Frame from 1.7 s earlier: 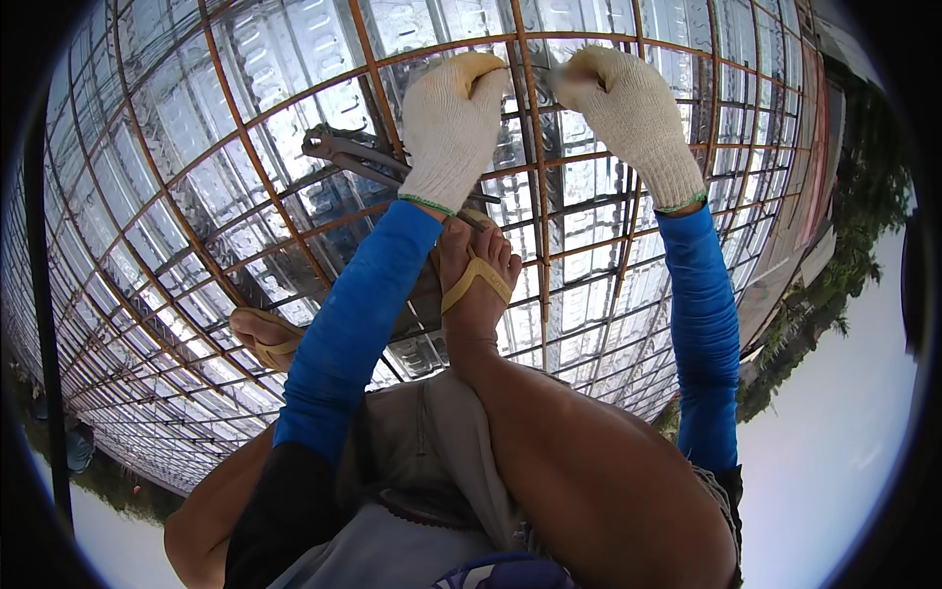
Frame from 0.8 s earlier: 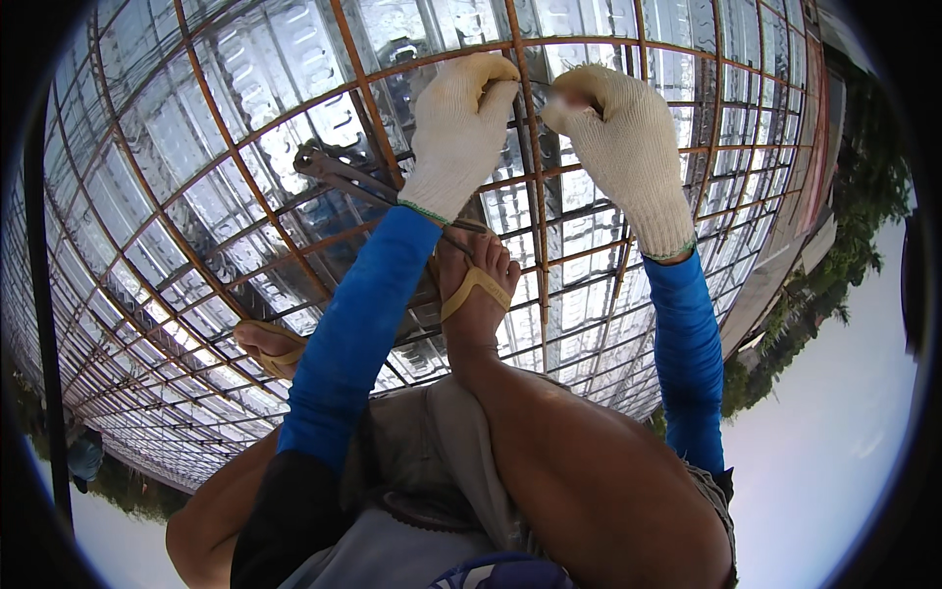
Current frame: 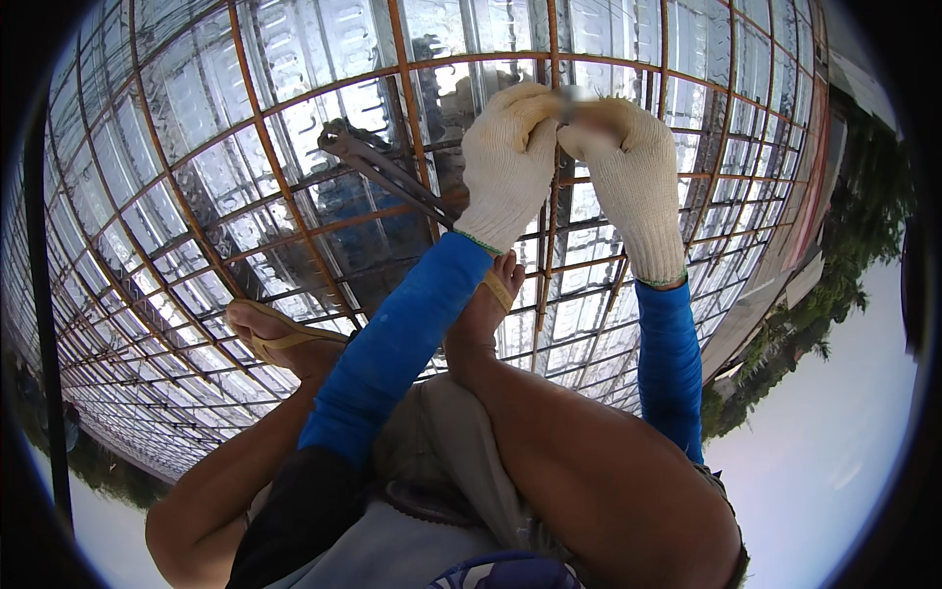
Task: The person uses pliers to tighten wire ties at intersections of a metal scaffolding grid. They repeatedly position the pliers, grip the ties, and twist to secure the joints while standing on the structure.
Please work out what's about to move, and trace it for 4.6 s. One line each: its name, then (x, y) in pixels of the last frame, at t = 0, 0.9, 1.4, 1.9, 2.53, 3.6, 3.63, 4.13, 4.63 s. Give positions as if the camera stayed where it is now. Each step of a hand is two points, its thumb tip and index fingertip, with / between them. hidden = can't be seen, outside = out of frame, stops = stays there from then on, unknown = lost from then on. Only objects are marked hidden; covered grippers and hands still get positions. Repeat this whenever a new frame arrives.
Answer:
thin tie wire: (561, 115) (559, 94) (569, 94) (551, 64) hidden (563, 124) (564, 124) (563, 91) (563, 97)
left hand: (551, 117)/(551, 97) (569, 107)/(559, 88) (561, 83)/(551, 91) (552, 84)/(547, 86) (580, 78)/(569, 67) (555, 195)/(552, 177) (554, 183)/(550, 165) (550, 92)/(557, 102) (551, 91)/(565, 110)
right hand: (571, 127)/(582, 112) (569, 88)/(560, 65) (581, 119)/(589, 98) (555, 100)/(569, 89) (532, 115)/(554, 106) (584, 116)/(568, 98) (584, 115)/(567, 98) (588, 106)/(566, 86) (573, 103)/(567, 90)

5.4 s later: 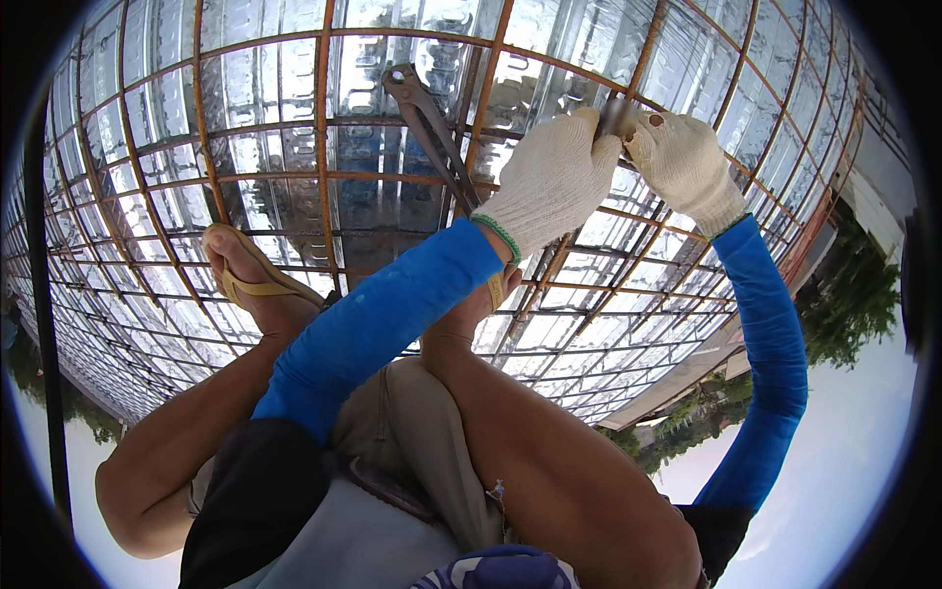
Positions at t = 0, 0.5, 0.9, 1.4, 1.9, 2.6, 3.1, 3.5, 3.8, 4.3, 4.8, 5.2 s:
long-handled steel pliers: (440, 143) (447, 145) (452, 144) (515, 173) (666, 223) (668, 210) (685, 200) (688, 190) (694, 188) (693, 174) stops
left hand: (612, 145)/(592, 144) (477, 144)/(428, 129) (471, 152)/(434, 141) (521, 192)/(509, 173) (697, 240)/(664, 236) (697, 204)/(678, 228) (720, 210)/(710, 237) (720, 201)/(708, 213) (714, 194)/(706, 202) (718, 180)/(717, 201) (717, 179)/(712, 197) (722, 194)/(713, 200)
right hand: (626, 139)/(630, 131) (593, 160)/(606, 127) (454, 213)/(483, 171) (553, 263)/(562, 226) (687, 313)/(694, 275) (697, 305)/(704, 301) (724, 283)/(719, 269) (735, 266)/(731, 253) (743, 255)/(740, 238) (754, 237)/(755, 223) (741, 234)/(744, 212) (736, 249)/(751, 205)

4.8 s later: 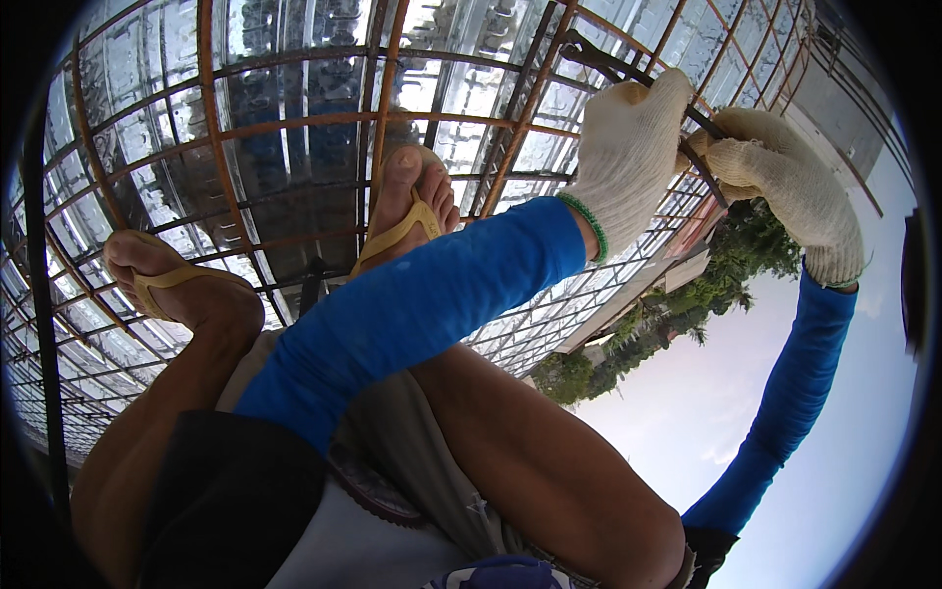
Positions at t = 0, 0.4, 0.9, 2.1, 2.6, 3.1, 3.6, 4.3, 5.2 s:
long-handled steel pliers: (649, 84) (652, 91) (634, 102) (623, 100) (601, 124) (602, 123) (600, 115) (604, 124) (600, 123)
thin tie wire: hidden hidden hidden (638, 183) (590, 209) (623, 253) hidden hidden hidden
left hand: (678, 92)/(668, 112) (682, 108)/(669, 115) (655, 132)/(640, 141) (636, 207)/(633, 224) (589, 211)/(582, 197) (609, 54)/(613, 84) (609, 54)/(617, 92) (632, 69)/(642, 97) (618, 68)/(629, 91)
right hand: (707, 150)/(700, 128) (697, 166)/(708, 121) (673, 178)/(676, 163) (669, 182)/(669, 183) (607, 205)/(607, 204) (634, 176)/(626, 210) (613, 192)/(626, 179) (617, 198)/(620, 191) (609, 197)/(630, 171)

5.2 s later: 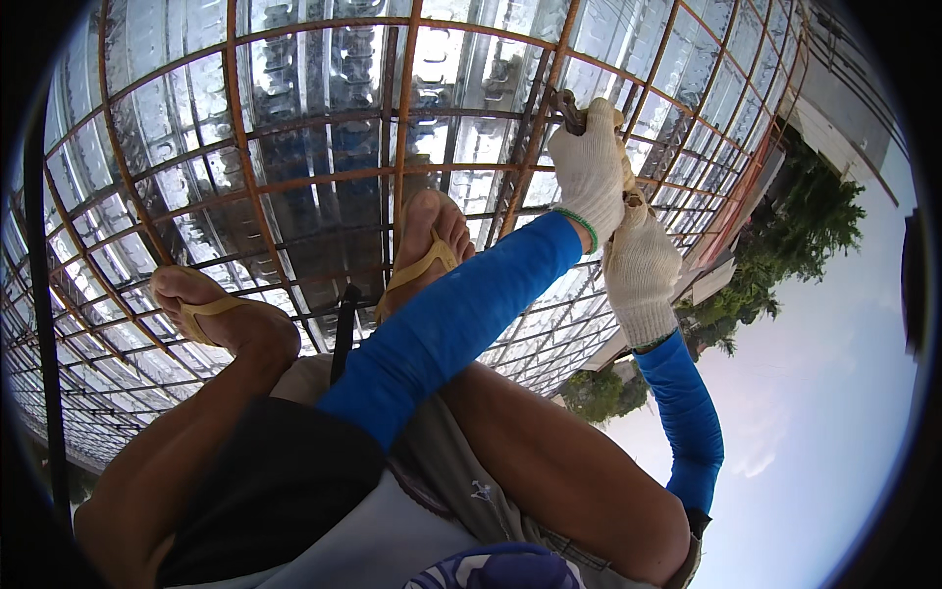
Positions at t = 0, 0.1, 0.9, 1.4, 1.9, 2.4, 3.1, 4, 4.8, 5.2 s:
long-handled steel pliers: (599, 156) (601, 156) (606, 155) (597, 159) (600, 207) (539, 218) (522, 169) (477, 224) stops
thin tie wire: hidden hidden (669, 291) (629, 289) (590, 286) (553, 284) (613, 237) (550, 161) (538, 134) (533, 121)
left hand: (610, 104)/(622, 126) (612, 105)/(622, 129) (608, 106)/(618, 126) (601, 106)/(608, 131) (622, 148)/(635, 166) (564, 168)/(555, 167) (514, 225)/(529, 239) (489, 80)/(493, 70) (502, 83)/(497, 69) (505, 93)/(497, 80)
right hand: (612, 225)/(630, 200) (615, 223)/(632, 202) (622, 228)/(627, 234) (608, 225)/(618, 216) (610, 292)/(606, 265) (567, 295)/(565, 265) (618, 273)/(612, 260) (573, 195)/(562, 192) (556, 175)/(558, 149) (555, 179)/(557, 154)

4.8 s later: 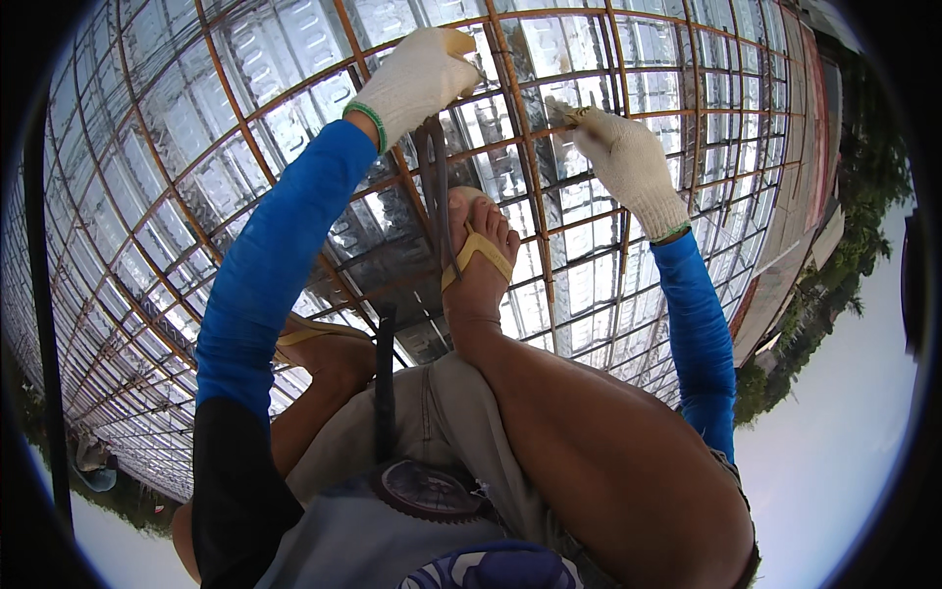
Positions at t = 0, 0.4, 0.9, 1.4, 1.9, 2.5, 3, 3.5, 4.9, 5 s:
thin tie wire: (542, 103) (525, 92) (516, 109) (522, 98) (523, 106) (541, 58) (523, 61) hidden hidden hidden
left hand: (474, 71)/(474, 62) (485, 78)/(478, 71) (499, 82)/(497, 75) (503, 96)/(505, 78) (517, 99)/(517, 92) (525, 86)/(518, 79) (521, 81)/(516, 77) (538, 93)/(531, 80) (467, 160)/(445, 127) (465, 159)/(441, 125)
right hand: (575, 135)/(569, 111) (572, 138)/(567, 115) (533, 138)/(536, 129) (548, 117)/(536, 112) (529, 135)/(540, 114) (553, 120)/(562, 90) (527, 105)/(539, 95) (518, 109)/(539, 102) (549, 106)/(548, 100) (551, 105)/(550, 99)

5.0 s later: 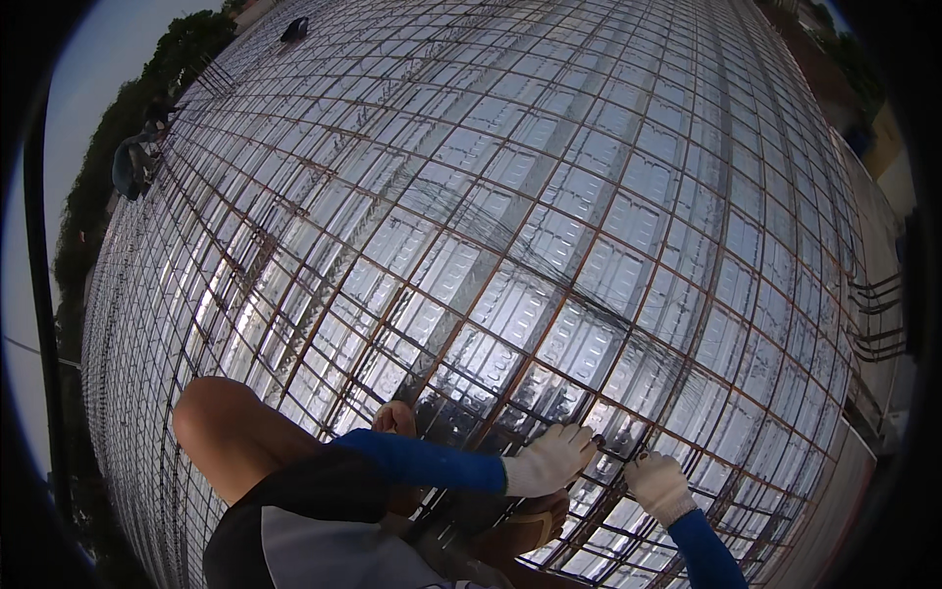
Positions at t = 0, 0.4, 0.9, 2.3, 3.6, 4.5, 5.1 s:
long-handled steel pliers: hidden (570, 457) (585, 451) (633, 471) (643, 489) (653, 487) (652, 482)
thin tie wire: hidden hidden hidden hidden (638, 457) (636, 480) (634, 494)
left hand: (579, 471)/(587, 447) (575, 470)/(568, 425) (579, 472)/(569, 429) (615, 479)/(621, 480) (646, 505)/(643, 526) (621, 512)/(612, 509) (641, 496)/(641, 512)
right hand: (636, 477)/(638, 474) (633, 476)/(639, 467) (627, 475)/(633, 474) (578, 482)/(611, 456) (648, 530)/(666, 503) (666, 532)/(675, 510) (669, 512)/(661, 523)

